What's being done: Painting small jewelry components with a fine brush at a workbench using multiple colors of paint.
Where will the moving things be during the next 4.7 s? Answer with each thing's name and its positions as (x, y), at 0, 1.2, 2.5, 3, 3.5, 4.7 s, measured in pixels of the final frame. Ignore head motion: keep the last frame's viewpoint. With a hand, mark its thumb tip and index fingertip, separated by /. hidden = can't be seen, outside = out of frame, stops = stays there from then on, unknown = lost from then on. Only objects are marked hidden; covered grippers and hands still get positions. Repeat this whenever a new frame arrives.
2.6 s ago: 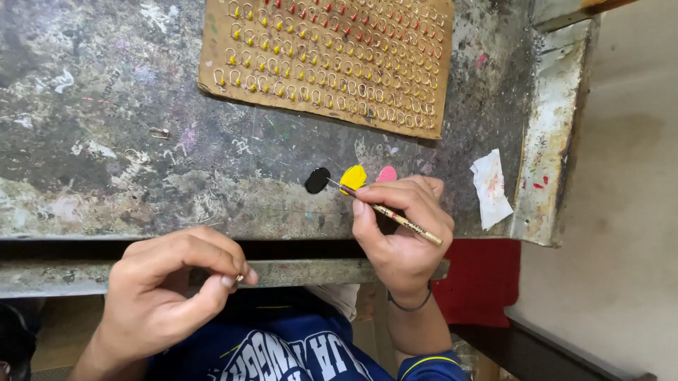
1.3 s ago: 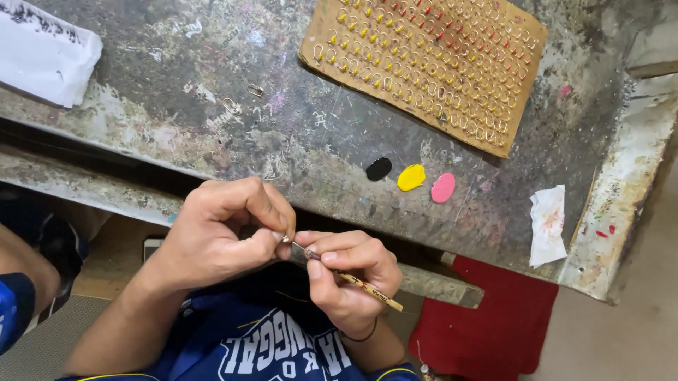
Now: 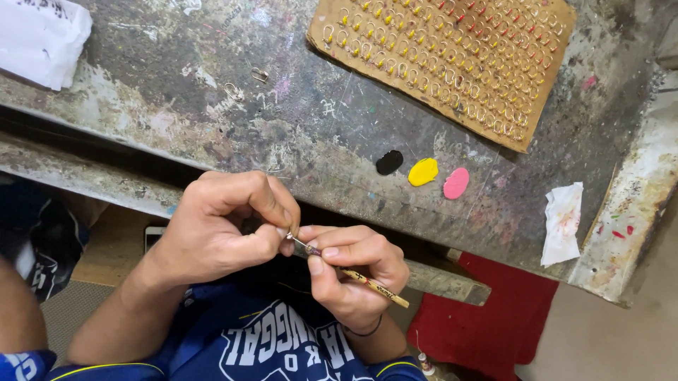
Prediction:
fine brush with patterned yellow handle: (352, 273) (351, 273) (348, 275) (543, 287) (547, 276) (491, 239)
small gold earring: (289, 235) (290, 235) (287, 235) (294, 230) (295, 216) (302, 219)
left hand: (275, 229)/(273, 234) (276, 230)/(274, 236) (273, 232)/(272, 235) (290, 222)/(287, 228) (287, 212)/(289, 216) (295, 221)/(280, 222)
right hand: (311, 257)/(329, 258) (313, 257)/(330, 259) (309, 258)/(325, 257) (540, 244)/(543, 260) (542, 257)/(548, 261) (471, 212)/(478, 212)

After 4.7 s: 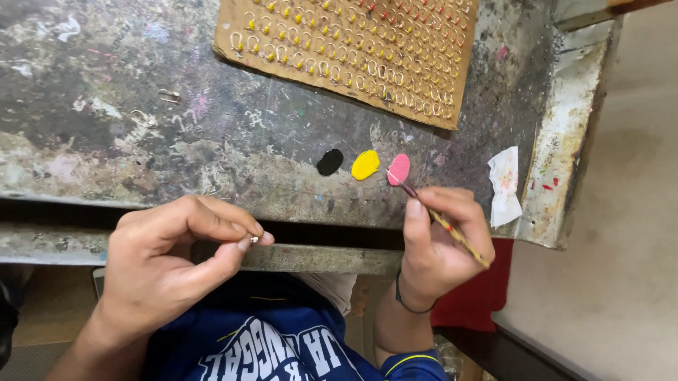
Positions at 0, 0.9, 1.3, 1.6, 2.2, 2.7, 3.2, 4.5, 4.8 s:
fine brush with patterned yellow handle: (440, 220) (321, 273) (321, 273) (320, 273) (321, 273) (319, 273) (319, 272) (500, 252) (454, 214)
right hand: (418, 198)/(425, 197) (288, 261)/(309, 262) (286, 261)/(307, 261) (286, 261)/(308, 262) (287, 262)/(308, 262) (287, 261)/(306, 261) (284, 260)/(305, 261) (486, 233)/(487, 224) (434, 191)/(436, 195)

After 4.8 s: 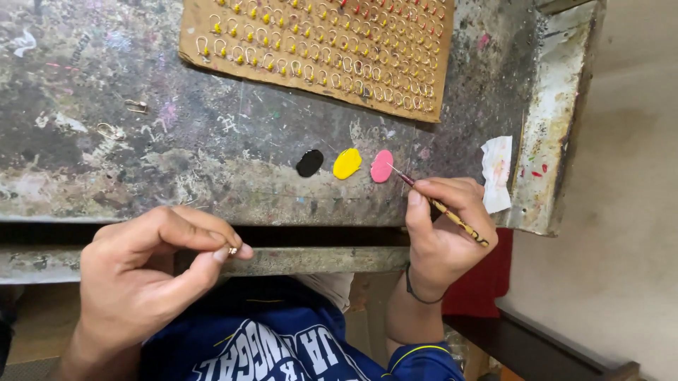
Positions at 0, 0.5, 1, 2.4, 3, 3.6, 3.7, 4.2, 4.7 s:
fine brush with patterned yellow handle: (440, 206) (431, 201) (431, 203) (312, 268) stops
right hand: (419, 184)/(421, 188) (409, 183)/(411, 185) (411, 183)/(411, 185) (277, 260)/(297, 260) stops

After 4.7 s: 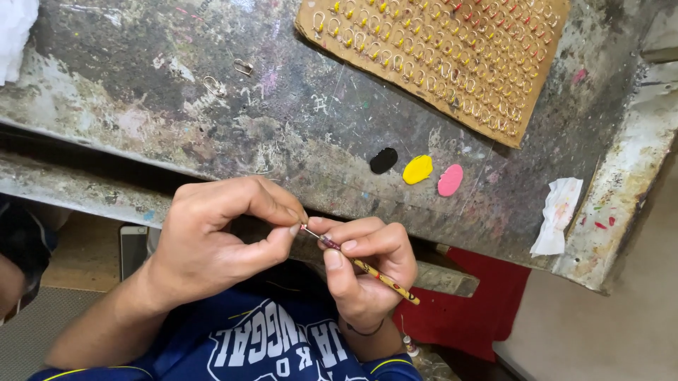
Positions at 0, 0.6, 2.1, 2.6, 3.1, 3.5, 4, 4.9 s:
fine brush with patterned yellow handle: (362, 266) (425, 290) (539, 297) (537, 292) (537, 294) (529, 294) (440, 282) (393, 287)
small gold earring: (244, 67) (244, 67) (244, 67) (244, 67) (244, 67) (244, 67) (284, 149) (351, 285)
right hand: (333, 248)/(350, 252) (405, 260)/(429, 272) (532, 270)/(535, 277) (530, 267)/(533, 274) (532, 273)/(536, 278) (517, 268)/(526, 270) (410, 268)/(406, 248) (357, 285)/(362, 275)

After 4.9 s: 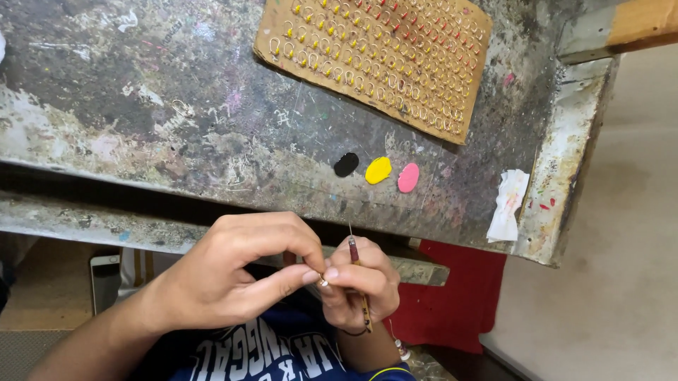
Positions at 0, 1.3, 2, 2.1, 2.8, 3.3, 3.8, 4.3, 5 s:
fine brush with patterned yellow handle: (360, 279) (411, 203) (418, 204) (425, 217) (324, 276) stops
small gold earring: (322, 282) (266, 246) (263, 245) stops
left hand: (317, 271)/(318, 272) (263, 240)/(261, 244) (257, 236)/(259, 240) (256, 237)/(258, 242) (245, 242)/(237, 253) stops
right hand: (327, 281)/(331, 272) (387, 179)/(386, 180) (397, 183)/(399, 181) (401, 201)/(404, 198) (290, 264)/(308, 265) (286, 264)/(304, 262) stops

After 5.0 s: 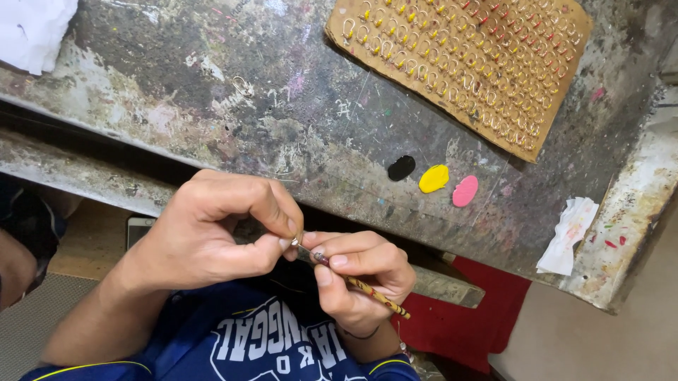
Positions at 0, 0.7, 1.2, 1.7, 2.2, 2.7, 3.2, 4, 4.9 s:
fine brush with patterned yellow handle: (355, 282) (354, 281) (354, 281) (444, 289) (463, 223) (450, 305) (358, 280) (355, 278) (363, 281)
right hand: (320, 266)/(338, 266) (318, 265)/(337, 266) (319, 265)/(338, 266) (400, 252)/(411, 252) (437, 190)/(436, 195) (417, 270)/(430, 269) (319, 262)/(338, 264) (316, 261)/(336, 261) (340, 268)/(360, 265)

